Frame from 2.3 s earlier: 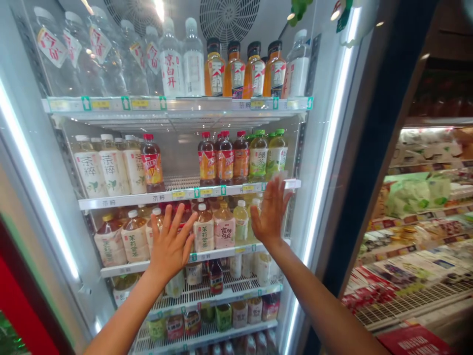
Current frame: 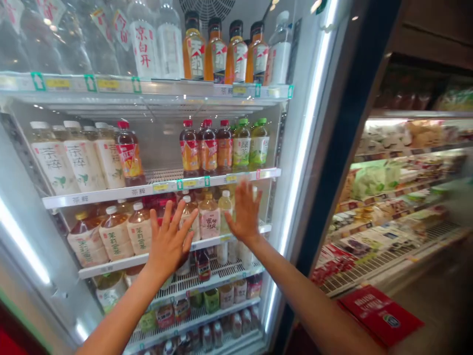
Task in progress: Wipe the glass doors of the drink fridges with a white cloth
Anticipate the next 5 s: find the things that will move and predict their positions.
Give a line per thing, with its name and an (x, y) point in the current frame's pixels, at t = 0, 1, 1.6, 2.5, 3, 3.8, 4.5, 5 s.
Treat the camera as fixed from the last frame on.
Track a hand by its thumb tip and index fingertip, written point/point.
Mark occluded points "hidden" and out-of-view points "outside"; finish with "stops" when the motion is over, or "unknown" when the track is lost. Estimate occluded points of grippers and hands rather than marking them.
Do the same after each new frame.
white cloth: (243, 185) (202, 186) (189, 187) (115, 209) (120, 203) (128, 194) (97, 221) (76, 239)
left hand: (192, 231)/(198, 211) (199, 206)/(213, 190) (205, 213)/(220, 190) (144, 236)/(132, 208) (122, 263)/(124, 235) (156, 232)/(154, 204) (163, 259)/(175, 237) (128, 265)/(119, 243)
right hand: (222, 214)/(234, 192) (203, 201)/(193, 184) (225, 201)/(227, 176) (189, 237)/(183, 222) (190, 236)/(185, 222) (191, 238)/(185, 224) (187, 244)/(185, 224) (187, 241)/(187, 223)

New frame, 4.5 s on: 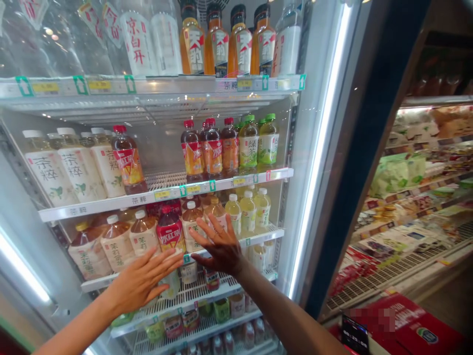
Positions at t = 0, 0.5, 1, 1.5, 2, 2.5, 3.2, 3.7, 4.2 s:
white cloth: (93, 235) (71, 255) (143, 265) (154, 253) (114, 216) hidden hidden (164, 182) (215, 179)
left hand: (167, 273)/(179, 250) (129, 280)/(118, 258) (147, 287)/(143, 262) (166, 281)/(170, 256) (153, 258)/(145, 233) (137, 275)/(132, 244) (163, 261)/(170, 228) (214, 226)/(222, 191) (236, 217)/(253, 184)
right hand: (192, 255)/(190, 233) (192, 253)/(192, 233) (193, 252)/(193, 233) (192, 254)/(191, 232) (192, 254)/(191, 233) (194, 251)/(192, 234) (191, 253)/(191, 233) (240, 218)/(256, 197) (241, 222)/(257, 198)

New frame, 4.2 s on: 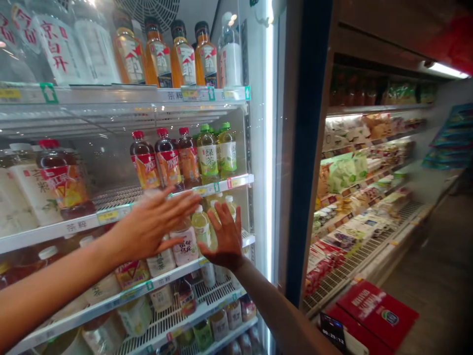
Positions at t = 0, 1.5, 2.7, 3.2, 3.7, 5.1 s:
white cloth: (155, 197) outside (115, 181) (41, 183) outside (230, 240)
left hand: (184, 236)/(197, 198) outside (19, 253)/outside outside outside (122, 299)/(99, 280)
right hand: (199, 238)/(209, 211) (109, 236)/(77, 207) (98, 217)/(90, 211) (25, 217)/(28, 208) outside (209, 254)/(215, 237)

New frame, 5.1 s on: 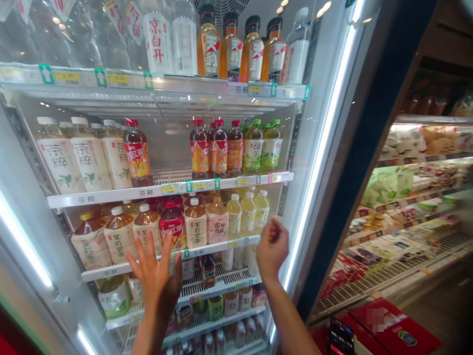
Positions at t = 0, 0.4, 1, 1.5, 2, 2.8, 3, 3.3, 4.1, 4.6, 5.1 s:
white cloth: (276, 224) (254, 231) (185, 236) (170, 227) (209, 202) (238, 214) (208, 252) (237, 244) (209, 226) (159, 234) (213, 226)
left hand: (178, 254)/(170, 234) (158, 259)/(146, 239) (134, 269)/(117, 248) (124, 272)/(105, 251) unknown
right hand: (255, 233)/(259, 220) (234, 235)/(240, 225) (187, 239)/(187, 226) (174, 237)/(167, 222) (181, 245)/(180, 219) (207, 241)/(218, 221) (201, 269)/(203, 249) (223, 260)/(234, 243) (192, 249)/(200, 227) (144, 262)/(143, 232) (186, 248)/(196, 226)

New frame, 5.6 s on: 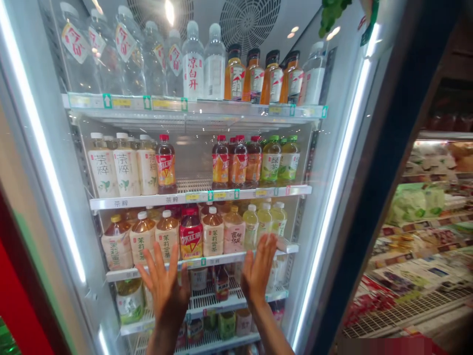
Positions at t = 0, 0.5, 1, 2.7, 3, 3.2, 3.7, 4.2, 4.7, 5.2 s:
white cloth: (274, 243) (274, 250) (270, 250) (205, 231) (230, 238) (212, 246) (253, 247) (293, 249) (295, 240) (215, 246)
left hand: (183, 266)/(175, 245) (206, 264)/(205, 242) (209, 264)/(212, 241) (121, 296)/(108, 272) (140, 288)/(129, 264) (154, 279)/(147, 255) (192, 269)/(191, 246) (218, 263)/(223, 241) (202, 262)/(204, 241) (169, 270)/(162, 248)
right hand: (242, 256)/(259, 241) (251, 264)/(268, 246) (245, 266)/(256, 246) (177, 257)/(187, 235) (197, 260)/(211, 239) (204, 264)/(213, 242) unknown

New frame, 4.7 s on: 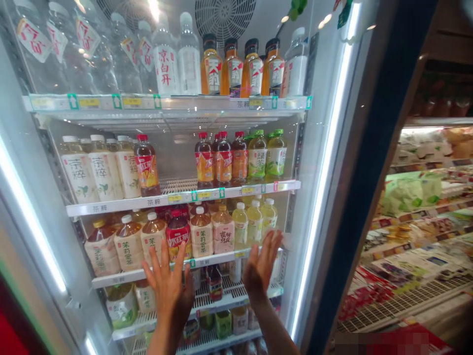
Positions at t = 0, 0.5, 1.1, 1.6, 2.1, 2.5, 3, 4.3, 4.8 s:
white cloth: (278, 239) (197, 248) (213, 230) (201, 263) (238, 256) (258, 253) (279, 237) (189, 221) (241, 222)
left hand: (185, 266)/(183, 244) (149, 276)/(138, 254) (118, 292)/(103, 269) (144, 288)/(135, 264) (181, 276)/(176, 253) (193, 266)/(188, 244) (190, 266)/(190, 244) (133, 266)/(116, 245) (174, 262)/(165, 242)
right hand: (247, 253)/(262, 235) (190, 263)/(194, 242) (179, 257)/(185, 238) (191, 283)/(197, 262) (223, 277)/(230, 256) (239, 270)/(249, 250) (246, 251)/(263, 233) (174, 251)/(172, 228) (219, 247)/(227, 227)

